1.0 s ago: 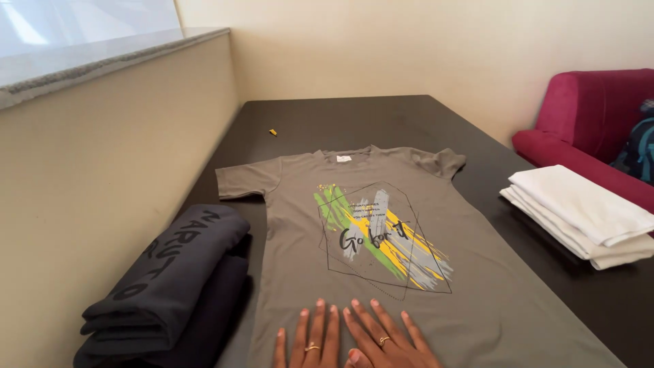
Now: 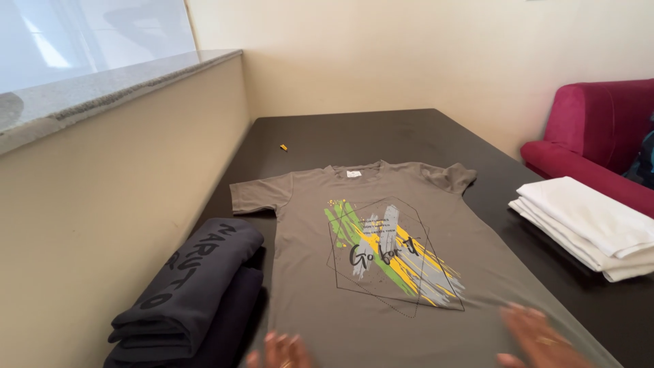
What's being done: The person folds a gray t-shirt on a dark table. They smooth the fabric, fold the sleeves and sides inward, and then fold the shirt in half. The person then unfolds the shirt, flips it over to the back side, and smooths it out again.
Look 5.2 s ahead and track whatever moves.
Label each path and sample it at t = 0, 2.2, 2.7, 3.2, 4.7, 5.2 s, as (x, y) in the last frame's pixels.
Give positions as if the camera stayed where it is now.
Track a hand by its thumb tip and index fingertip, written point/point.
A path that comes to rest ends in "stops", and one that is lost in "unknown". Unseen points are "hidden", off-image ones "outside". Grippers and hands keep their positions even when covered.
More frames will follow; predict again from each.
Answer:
gray printed t-shirt: (386, 254) (394, 289) (393, 287) (394, 294) (392, 283) (402, 293)
right hand: (504, 353)/(505, 307) (528, 363)/(531, 336) (388, 347)/(392, 301) (479, 342)/(462, 309) (450, 285)/(456, 250) (498, 333)/(478, 294)

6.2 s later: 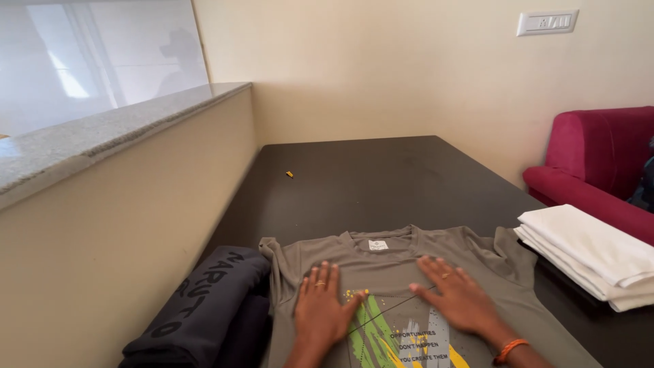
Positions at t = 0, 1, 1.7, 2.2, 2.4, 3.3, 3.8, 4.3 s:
gray printed t-shirt: (405, 317) (409, 307) (410, 309) (407, 301) (405, 297) (405, 302) (413, 307) (412, 309)
left hand: (363, 293)/(333, 263) (365, 269)/(335, 242) (310, 255)/(313, 244) (343, 252)/(308, 232) (344, 249)/(306, 229) (380, 261)/(362, 241) (353, 260)/(324, 240) (380, 315)/(344, 285)
right hand: (415, 290)/(422, 259) (396, 263)/(406, 238) (455, 249)/(450, 239) (434, 246)/(444, 227) (431, 243)/(443, 224) (382, 261)/(386, 243) (420, 268)/(430, 239) (458, 323)/(461, 283)

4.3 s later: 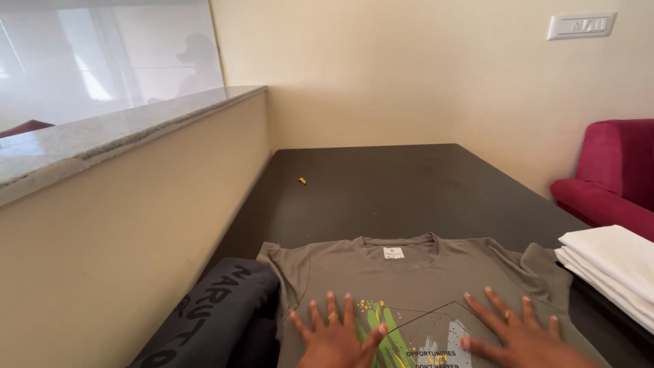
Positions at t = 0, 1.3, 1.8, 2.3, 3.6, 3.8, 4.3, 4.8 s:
gray printed t-shirt: (417, 321) (399, 304) (394, 303) (399, 302) (384, 264) (383, 260) (383, 260) (384, 277)
left hand: (383, 326)/(345, 293) (351, 267)/(323, 242) (317, 262)/(299, 242) (388, 330)/(357, 284) (372, 260)/(352, 236) (370, 255)/(352, 233) (371, 261)/(351, 238) (374, 290)/(355, 259)
right hand: (466, 338)/(469, 296) (417, 270)/(423, 241) (447, 259)/(460, 237) (425, 330)/(432, 282) (394, 261)/(401, 235) (391, 255)/(399, 231) (395, 260)/(403, 234) (402, 289)/(409, 259)

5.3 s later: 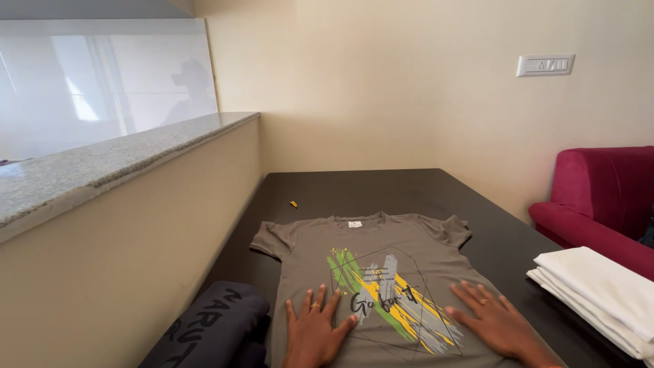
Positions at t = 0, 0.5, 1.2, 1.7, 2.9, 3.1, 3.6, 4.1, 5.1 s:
left hand: (354, 319)/(337, 288) (390, 350)/(377, 317) (389, 358)/(374, 314) (331, 365)/(324, 339) (326, 293)/(297, 273) (338, 294)/(299, 270) (379, 307)/(359, 289) (357, 303)/(331, 279) (358, 296)/(343, 274)
right hand: (452, 314)/(455, 279) (399, 362)/(399, 326) outside/(481, 332) outside/(516, 343) (438, 289)/(461, 269) (438, 289)/(456, 274) (375, 316)/(372, 291) (413, 297)/(426, 270) (380, 311)/(381, 284)

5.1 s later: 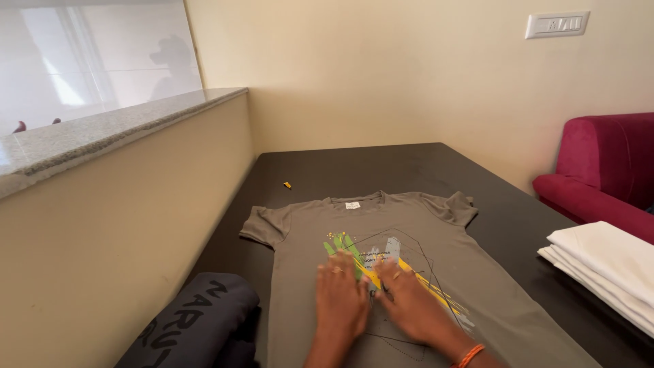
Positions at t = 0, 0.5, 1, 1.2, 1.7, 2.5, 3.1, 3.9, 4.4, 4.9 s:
gray printed t-shirt: (384, 284) (384, 287) (382, 288) (381, 292) (386, 293) (390, 302) (386, 308) (383, 293) (384, 292) (387, 302)
left hand: (360, 277)/(344, 255) (373, 297)/(356, 270) (369, 300)/(351, 271) (373, 304)/(356, 275) (473, 360)/(452, 311) outside/(373, 361) outside/(377, 340) (358, 344)/(335, 292) (371, 288)/(352, 264) (341, 296)/(318, 270)
right hand: (384, 291)/(383, 264) (397, 303)/(404, 268) (463, 306)/(473, 271) (494, 313)/(504, 281) outside/(463, 362) outside outside/(396, 339) (462, 296)/(468, 263) (377, 284)/(379, 258) (419, 284)/(431, 257)

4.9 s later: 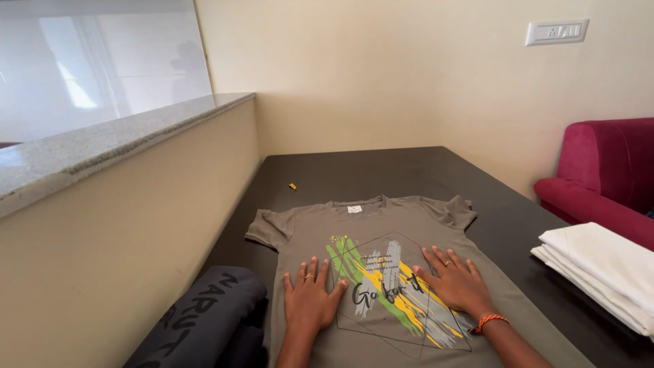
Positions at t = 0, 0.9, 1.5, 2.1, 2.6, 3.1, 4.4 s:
gray printed t-shirt: (386, 288) (387, 299) (390, 304) (388, 299) (387, 294) (385, 297) (384, 286)
left hand: (344, 282)/(323, 260) (321, 301)/(304, 277) (324, 312)/(305, 287) (370, 283)/(359, 256) (361, 274)/(338, 252) (352, 274)/(327, 254) (292, 257)/(254, 244)
right hand: (416, 273)/(428, 250) (461, 287)/(473, 262) (478, 302)/(490, 275) (395, 274)/(395, 249) (398, 272)/(405, 250) (426, 268)/(439, 247) (426, 243)/(444, 230)

